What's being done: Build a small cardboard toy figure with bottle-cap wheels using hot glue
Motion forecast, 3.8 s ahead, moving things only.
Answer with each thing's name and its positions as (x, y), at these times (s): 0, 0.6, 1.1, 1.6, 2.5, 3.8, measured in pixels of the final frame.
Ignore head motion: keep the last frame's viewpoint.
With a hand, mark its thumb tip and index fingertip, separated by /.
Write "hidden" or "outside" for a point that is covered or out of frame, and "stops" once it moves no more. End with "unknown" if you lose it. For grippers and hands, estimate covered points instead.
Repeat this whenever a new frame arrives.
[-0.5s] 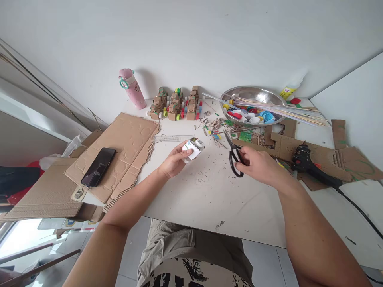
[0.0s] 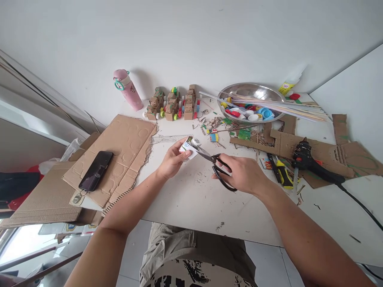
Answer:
small white carton toy with bottle-cap wheels: (190, 147) (193, 150) (191, 150) (193, 151) (192, 151) (203, 165)
black scissors: (215, 163) (215, 166) (214, 164) (212, 165) (211, 164) (245, 152)
left hand: (191, 150)/(192, 139) (195, 154)/(197, 142) (194, 154)/(195, 141) (196, 157)/(196, 142) (196, 157)/(195, 142) (208, 175)/(203, 158)
right hand: (206, 168)/(222, 169) (204, 170)/(218, 172) (204, 168)/(215, 172) (202, 169)/(213, 171) (202, 165)/(213, 171) (212, 153)/(209, 157)

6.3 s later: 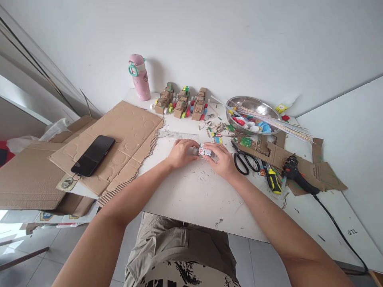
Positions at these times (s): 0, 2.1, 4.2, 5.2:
black hot glue gun: (297, 175) (297, 175) (347, 202) (369, 221)
small green-printed cardboard piece: (245, 141) (245, 141) (245, 141) (270, 135)
left hand: (198, 159)/(198, 150) (251, 172)/(271, 184) (188, 148)/(180, 151) (191, 147)/(181, 151)

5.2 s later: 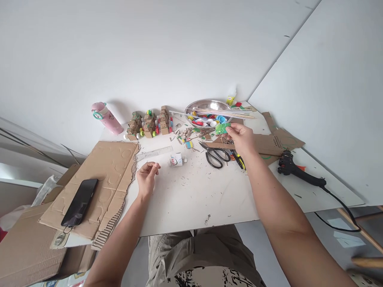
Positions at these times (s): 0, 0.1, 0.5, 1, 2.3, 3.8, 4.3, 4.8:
small green-printed cardboard piece: (222, 128) (214, 131) (173, 177) (171, 174) (173, 176) (167, 164) (183, 143) (178, 149)
small yellow-striped cardboard piece: hidden hidden hidden hidden (214, 145) (200, 137) (194, 140) (186, 141)
long notched cardboard strip: (263, 143) (263, 143) (263, 143) (259, 146) (256, 146) stops
left hand: (160, 162)/(156, 168) (162, 162)/(160, 169) (172, 169)/(174, 180) (173, 169)/(169, 183) (176, 172)/(174, 186) (170, 160)/(170, 170) (191, 142)/(182, 154) (183, 145)/(178, 159)
right hand: (217, 126)/(220, 128) (210, 130)/(211, 131) (175, 177)/(170, 175) (220, 142)/(215, 142) (213, 138)/(210, 138) (197, 134)/(195, 135) (199, 134)/(198, 137) (190, 147)/(184, 146)

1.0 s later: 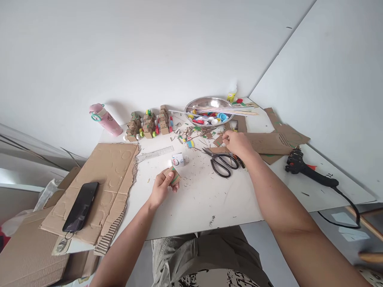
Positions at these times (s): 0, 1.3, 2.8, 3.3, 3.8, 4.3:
small green-printed cardboard piece: (172, 175) (175, 177) (168, 165) (184, 143) (180, 149) (176, 152)
small yellow-striped cardboard piece: hidden (216, 144) (201, 136) (196, 139) (187, 140) (179, 149)
left hand: (174, 171)/(171, 184) (178, 174)/(177, 188) (172, 161)/(171, 171) (193, 142)/(183, 155) (184, 145)/(179, 159) (180, 154)/(178, 165)
right hand: (222, 140)/(217, 141) (215, 137)/(211, 136) (198, 133)/(197, 134) (200, 134)/(200, 137) (191, 147)/(185, 145) (185, 161)/(173, 158)

